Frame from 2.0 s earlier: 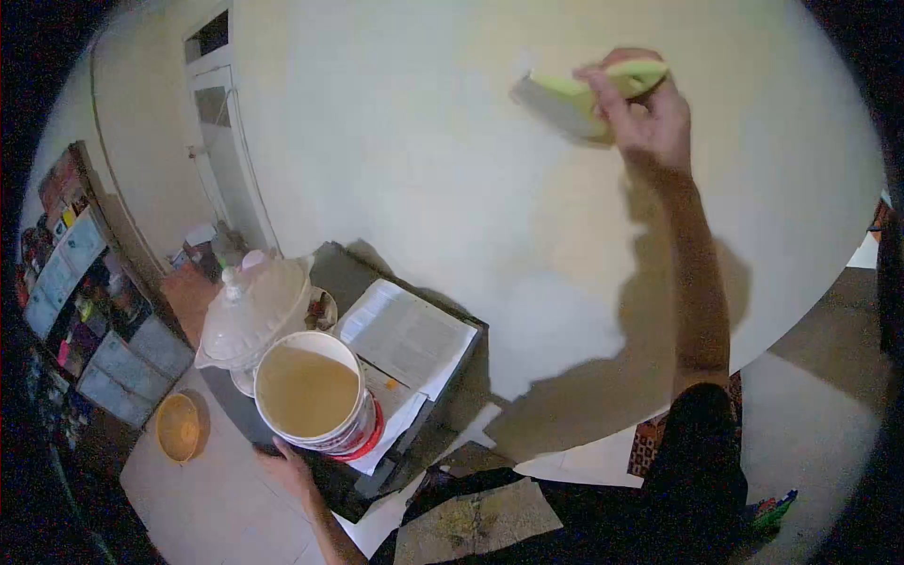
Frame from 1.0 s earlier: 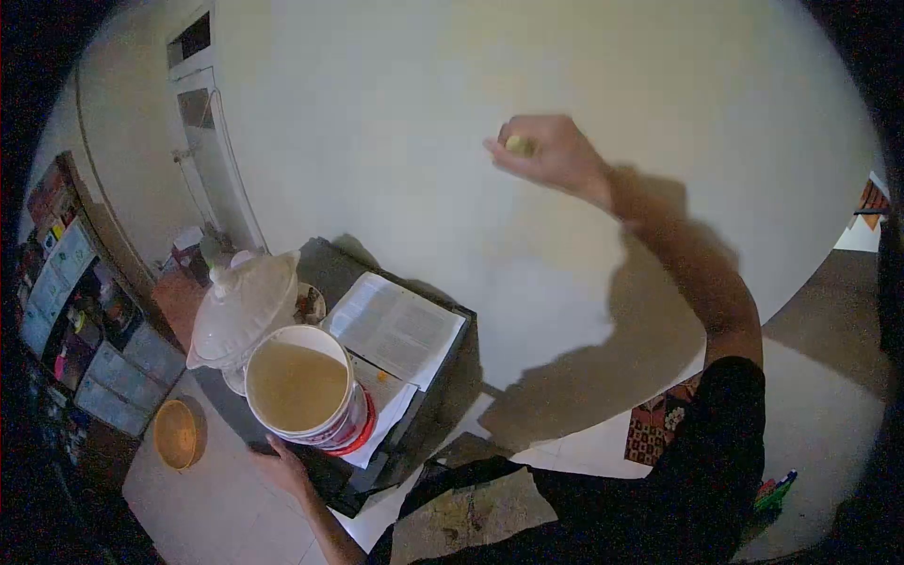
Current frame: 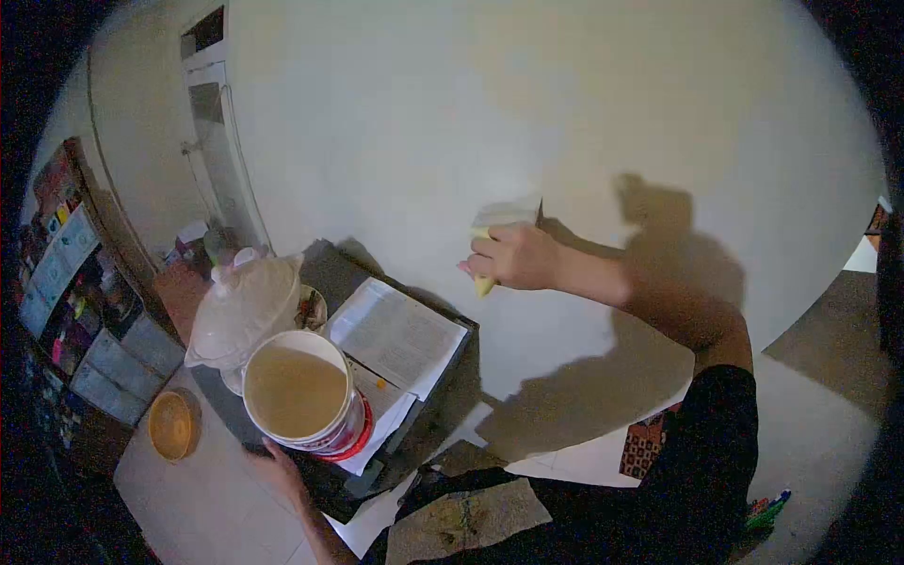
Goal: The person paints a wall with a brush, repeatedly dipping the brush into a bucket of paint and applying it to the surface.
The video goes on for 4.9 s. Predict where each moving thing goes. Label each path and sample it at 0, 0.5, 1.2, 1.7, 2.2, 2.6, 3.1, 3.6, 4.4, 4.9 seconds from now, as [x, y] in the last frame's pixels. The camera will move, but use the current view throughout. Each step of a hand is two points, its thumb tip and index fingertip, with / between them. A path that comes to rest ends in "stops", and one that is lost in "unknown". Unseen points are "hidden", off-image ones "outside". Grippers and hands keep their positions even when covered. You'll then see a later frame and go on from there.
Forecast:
yellow-handled paintbrush: [497, 232] [505, 67] [432, 202] [425, 132] [378, 29] [411, 197] [390, 58] [426, 122] [418, 41] [418, 145]
right hand: [472, 269]/[486, 263] [473, 32]/[497, 40] [404, 243]/[407, 238] [385, 115]/[408, 114] [349, 23]/[386, 25] [363, 234]/[388, 226] [354, 67]/[396, 66] [380, 162]/[395, 162] [386, 40]/[410, 55] [373, 171]/[388, 175]

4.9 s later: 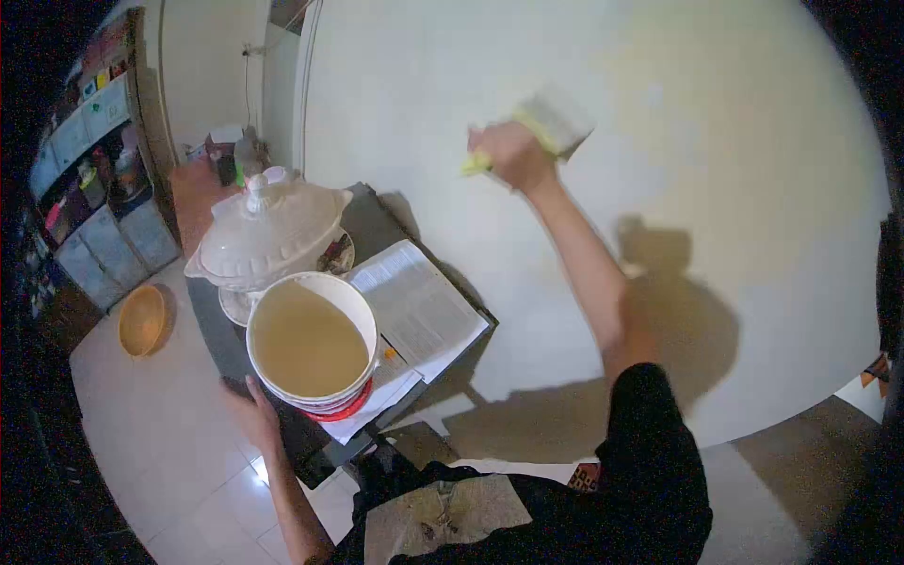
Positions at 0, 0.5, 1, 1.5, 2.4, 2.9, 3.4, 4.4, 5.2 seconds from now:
yellow-handled paintbrush: [531, 133] [440, 248] [556, 48] [540, 95] [483, 178] outside [477, 219] [633, 183] [495, 326]
right hand: [475, 139]/[489, 149] [416, 238]/[429, 249] [532, 37]/[545, 60] [484, 94]/[497, 103] [465, 165]/[475, 184] outside [435, 230]/[450, 239] [637, 163]/[631, 178] [476, 326]/[486, 338]

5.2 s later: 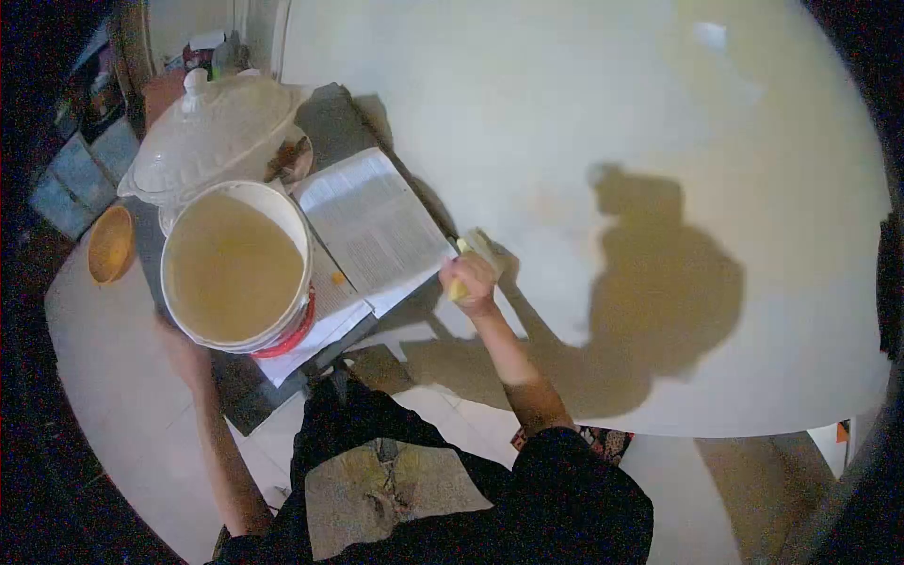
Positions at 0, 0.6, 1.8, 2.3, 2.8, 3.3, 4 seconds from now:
yellow-handled paintbrush: [469, 263] [666, 181] [235, 271] [237, 269] [245, 221] [236, 272] [231, 258]
right hand: [444, 259]/[455, 275] [683, 170]/[674, 184] [200, 270]/[230, 253] [205, 269]/[232, 253] [251, 177]/[264, 174] [208, 274]/[231, 253] [222, 241]/[240, 229]

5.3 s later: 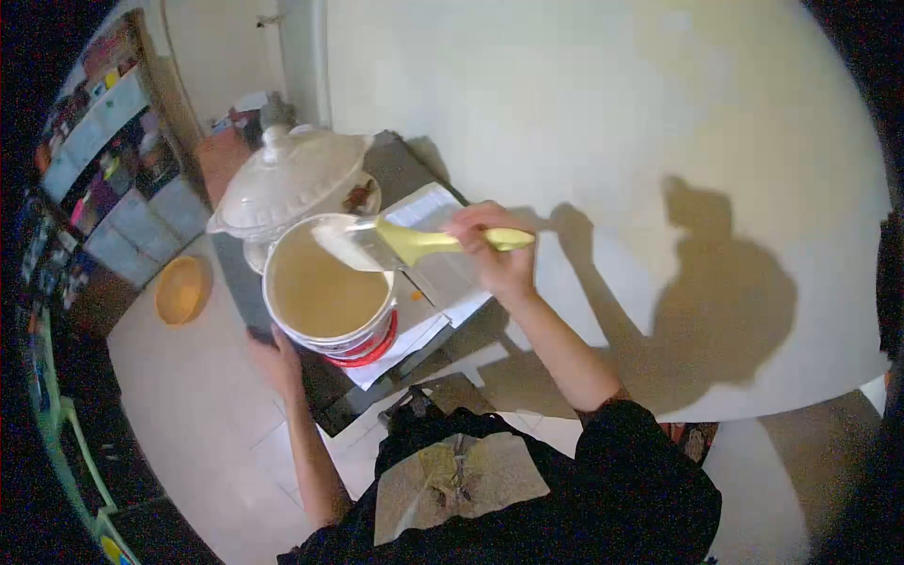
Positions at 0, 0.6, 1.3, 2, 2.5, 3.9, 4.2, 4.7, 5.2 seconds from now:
yellow-handled paintbrush: [410, 243] [398, 236] [756, 175] [625, 224] [703, 190] [628, 185] [577, 236] [654, 170] [614, 190]
right hand: [457, 232]/[458, 228] [465, 209]/[445, 224] [820, 253]/[793, 222] [632, 196]/[630, 227] [672, 173]/[687, 205] [589, 184]/[606, 210] [538, 241]/[555, 262] [637, 139]/[640, 161] [578, 190]/[595, 220]

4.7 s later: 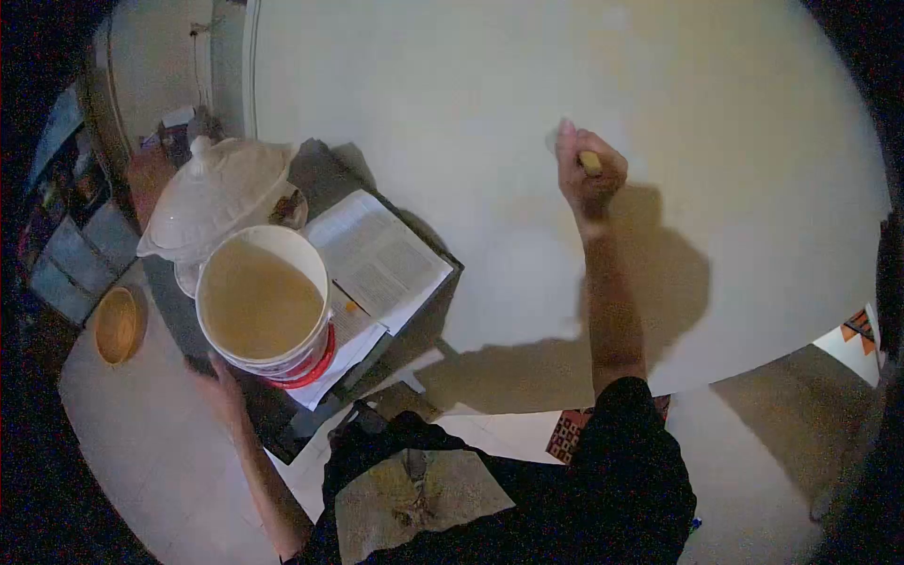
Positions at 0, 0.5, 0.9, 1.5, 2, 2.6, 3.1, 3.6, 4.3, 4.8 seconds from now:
yellow-handled paintbrush: [582, 157] [542, 180] [517, 221] [641, 126] [538, 221] [596, 94] [509, 225] [466, 243] [579, 110] [499, 225]
right hand: [563, 129]/[567, 150] [507, 183]/[525, 211] [507, 208]/[512, 226] [624, 108]/[628, 129] [517, 198]/[529, 221] [555, 77]/[574, 101] [463, 234]/[482, 252] [447, 237]/[463, 254] [542, 87]/[559, 119] [452, 245]/[469, 257]

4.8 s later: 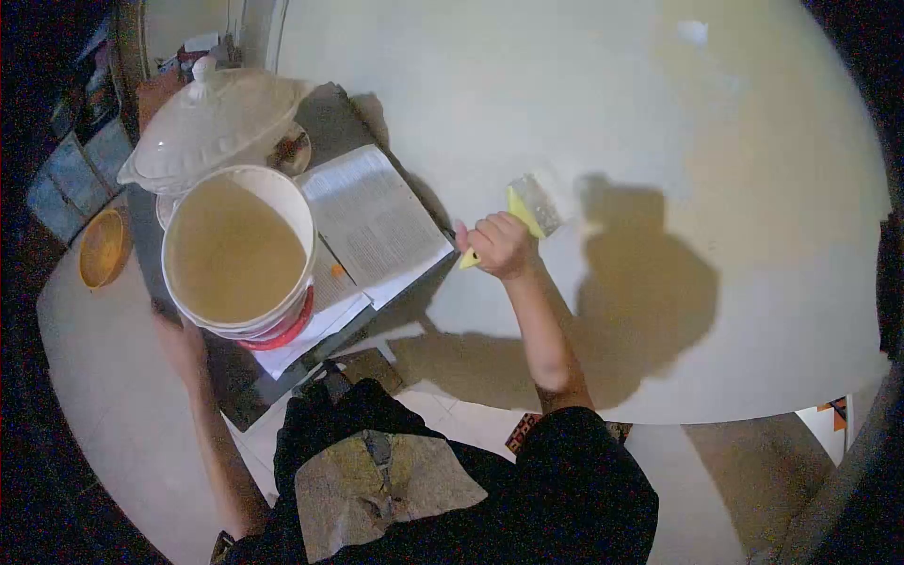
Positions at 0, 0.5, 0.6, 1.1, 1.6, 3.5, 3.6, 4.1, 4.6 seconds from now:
yellow-handled paintbrush: [520, 216] [487, 236] [484, 234] [569, 163] [660, 136] [595, 188] [639, 189] [543, 242] [506, 260]
right hand: [462, 226]/[479, 244] [436, 245]/[450, 258] [437, 243]/[450, 257] [574, 121]/[572, 151] [664, 108]/[658, 138] [625, 174]/[619, 177] [644, 173]/[642, 178] [489, 252]/[498, 261] [454, 270]/[470, 284]

